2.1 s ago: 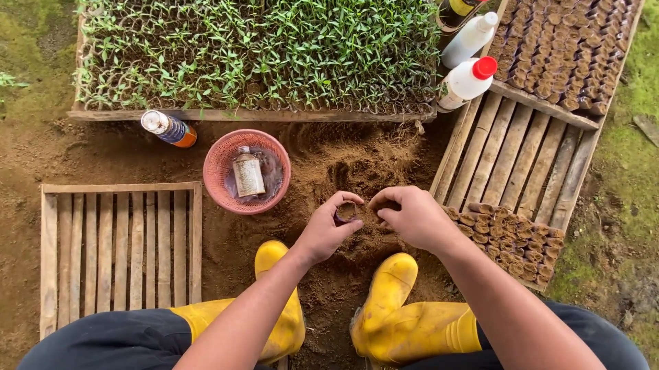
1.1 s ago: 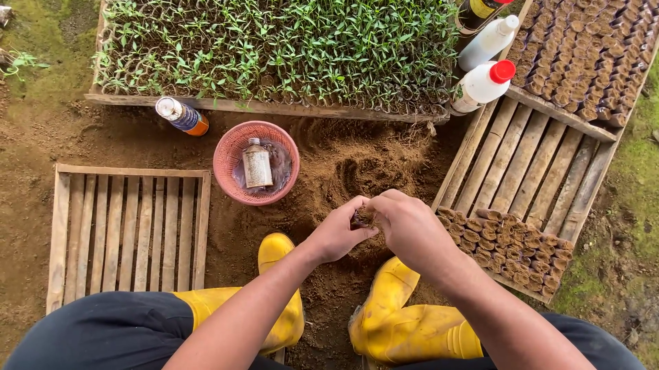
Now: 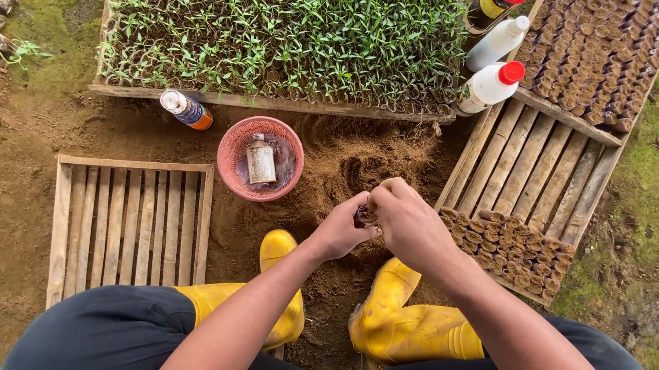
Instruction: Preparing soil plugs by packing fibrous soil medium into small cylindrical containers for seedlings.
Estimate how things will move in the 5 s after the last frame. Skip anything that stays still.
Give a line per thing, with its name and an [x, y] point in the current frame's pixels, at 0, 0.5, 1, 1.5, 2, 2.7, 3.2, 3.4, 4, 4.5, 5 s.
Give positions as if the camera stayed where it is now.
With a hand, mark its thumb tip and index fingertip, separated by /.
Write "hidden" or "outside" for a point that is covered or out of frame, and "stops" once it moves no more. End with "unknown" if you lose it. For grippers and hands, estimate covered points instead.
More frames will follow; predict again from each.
small dark soil-filled seedling tube: [364, 216] [369, 216] [361, 210] [356, 203] [356, 202] [366, 215] [366, 218] [369, 214] [372, 218] [376, 219] [377, 207]
left hand: [376, 229]/[380, 209] [383, 230]/[387, 216] [382, 216]/[383, 207] [375, 210]/[376, 193] [374, 210]/[376, 192] [382, 227]/[385, 208] [385, 226]/[389, 208] [376, 226]/[380, 208] [391, 232]/[395, 217] [392, 235]/[397, 213] [396, 218]/[390, 198]
right hand: [384, 211]/[372, 215] [365, 221]/[379, 200] [364, 196]/[363, 188] [369, 230]/[369, 216] [368, 217]/[364, 212] [391, 215]/[369, 209] [391, 222]/[365, 209] [394, 214]/[374, 209] [371, 214]/[375, 193] [372, 221]/[373, 199] [377, 208]/[383, 182]

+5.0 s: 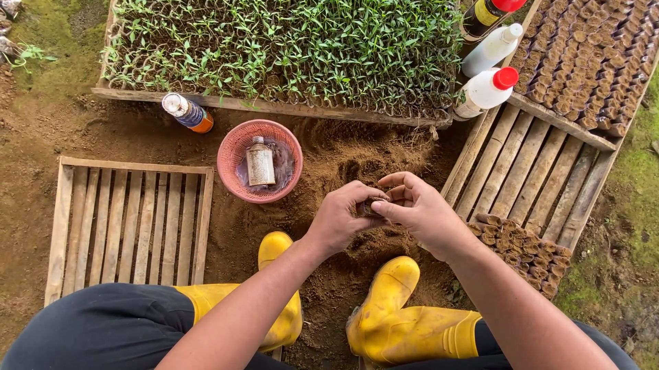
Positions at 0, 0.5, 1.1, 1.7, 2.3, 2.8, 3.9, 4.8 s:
small dark soil-filled seedling tube: [373, 207] [374, 206] [371, 210] [371, 210] [371, 207] [369, 206] [368, 199] [358, 188]
left hand: [391, 217]/[386, 198] [392, 218]/[387, 197] [390, 224]/[389, 201] [395, 224]/[391, 201] [390, 222]/[386, 198] [389, 217]/[387, 196] [382, 201]/[379, 193] [368, 198]/[364, 178]
right hand: [372, 208]/[378, 183] [376, 201]/[376, 181] [371, 213]/[375, 186] [372, 212]/[374, 190] [374, 209]/[377, 186] [372, 208]/[374, 187] [373, 200]/[376, 186] [374, 219]/[366, 210]

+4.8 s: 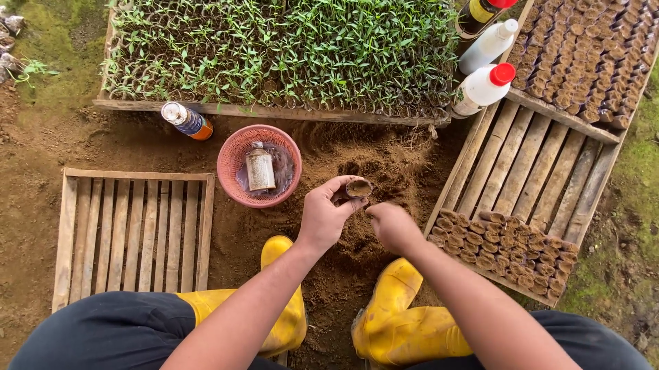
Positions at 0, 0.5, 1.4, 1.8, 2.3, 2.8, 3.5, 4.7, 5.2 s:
small dark soil-filled seedling tube: [356, 189] [358, 188] [366, 203] [365, 205] [364, 201] [368, 206] [361, 197] [360, 200] [358, 204]
left hand: [367, 199]/[362, 179] [362, 200]/[363, 176] [369, 216]/[373, 192] [371, 219]/[376, 194] [370, 215]/[376, 190] [378, 211]/[383, 193] [364, 208]/[370, 185] [363, 213]/[369, 191] [366, 218]/[371, 191]
right hand: [375, 220]/[367, 211] [368, 224]/[362, 225] [390, 201]/[376, 199] [394, 211]/[381, 199] [388, 207]/[381, 205] [369, 213]/[375, 191] [375, 233]/[381, 220] [390, 208]/[380, 206] [385, 204]/[368, 203]

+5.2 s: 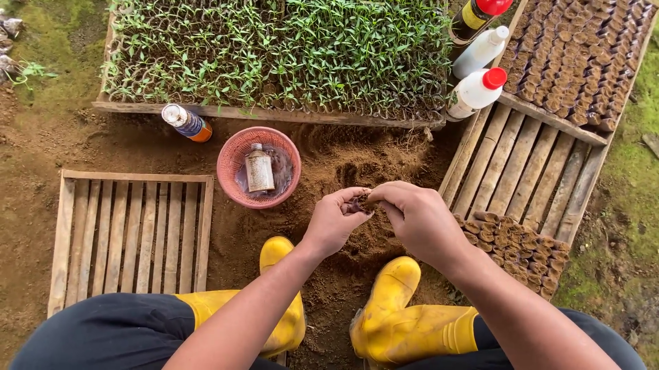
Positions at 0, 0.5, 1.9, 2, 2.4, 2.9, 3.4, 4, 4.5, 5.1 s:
left hand: [366, 217]/[371, 191] [375, 218]/[374, 191] [375, 213]/[375, 191] [377, 215]/[377, 191] [374, 212]/[376, 193] [374, 214]/[376, 191] [374, 205]/[373, 192] [379, 215]/[377, 194] [377, 217]/[376, 193] [373, 215]/[374, 197]
right hand: [385, 202]/[368, 201] [375, 193]/[376, 180] [363, 203]/[367, 182] [361, 203]/[364, 182] [366, 195]/[366, 180] [360, 202]/[364, 178] [366, 193]/[366, 176] [362, 201]/[364, 183] [362, 200]/[362, 183] [361, 199]/[359, 185]

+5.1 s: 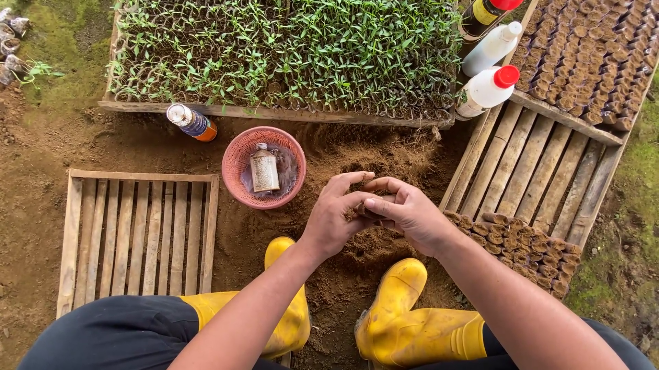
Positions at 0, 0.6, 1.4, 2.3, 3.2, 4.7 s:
small dark soil-filled seedling tube: [366, 208] [360, 198] [364, 199] [433, 177] [396, 178] [364, 200]
left hand: [379, 219]/[380, 200] [370, 207]/[370, 190] [375, 208]/[371, 189] [435, 189]/[434, 165] [392, 191]/[391, 170] [370, 208]/[369, 189]
right hand: [367, 202]/[364, 187] [376, 200]/[371, 189] [378, 193]/[376, 193] [450, 177]/[446, 174] [407, 182]/[402, 170] [388, 213]/[382, 208]

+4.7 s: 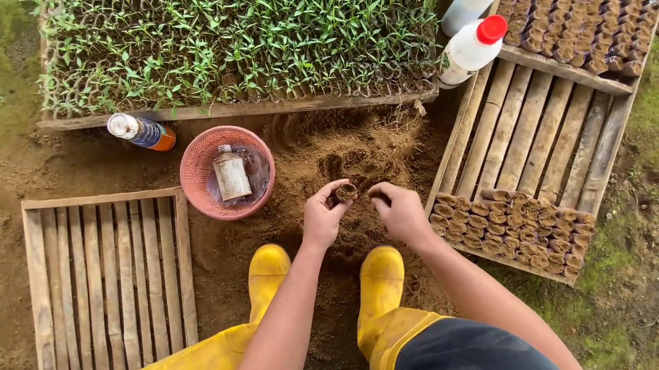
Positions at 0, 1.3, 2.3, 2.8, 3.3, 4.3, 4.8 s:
small dark soil-filled seedling tube: [344, 193] [354, 199] [345, 195] [350, 198] [356, 204] stops
left hand: [352, 202]/[349, 180] [365, 204]/[364, 188] [351, 206]/[353, 181] [352, 208]/[358, 185] [362, 211]/[369, 191] [369, 216]/[371, 195] [371, 216]/[373, 195]
right hand: [373, 205]/[365, 199] [354, 194]/[356, 180] [372, 229]/[365, 224] [368, 190]/[364, 183] [354, 200]/[356, 183] stops

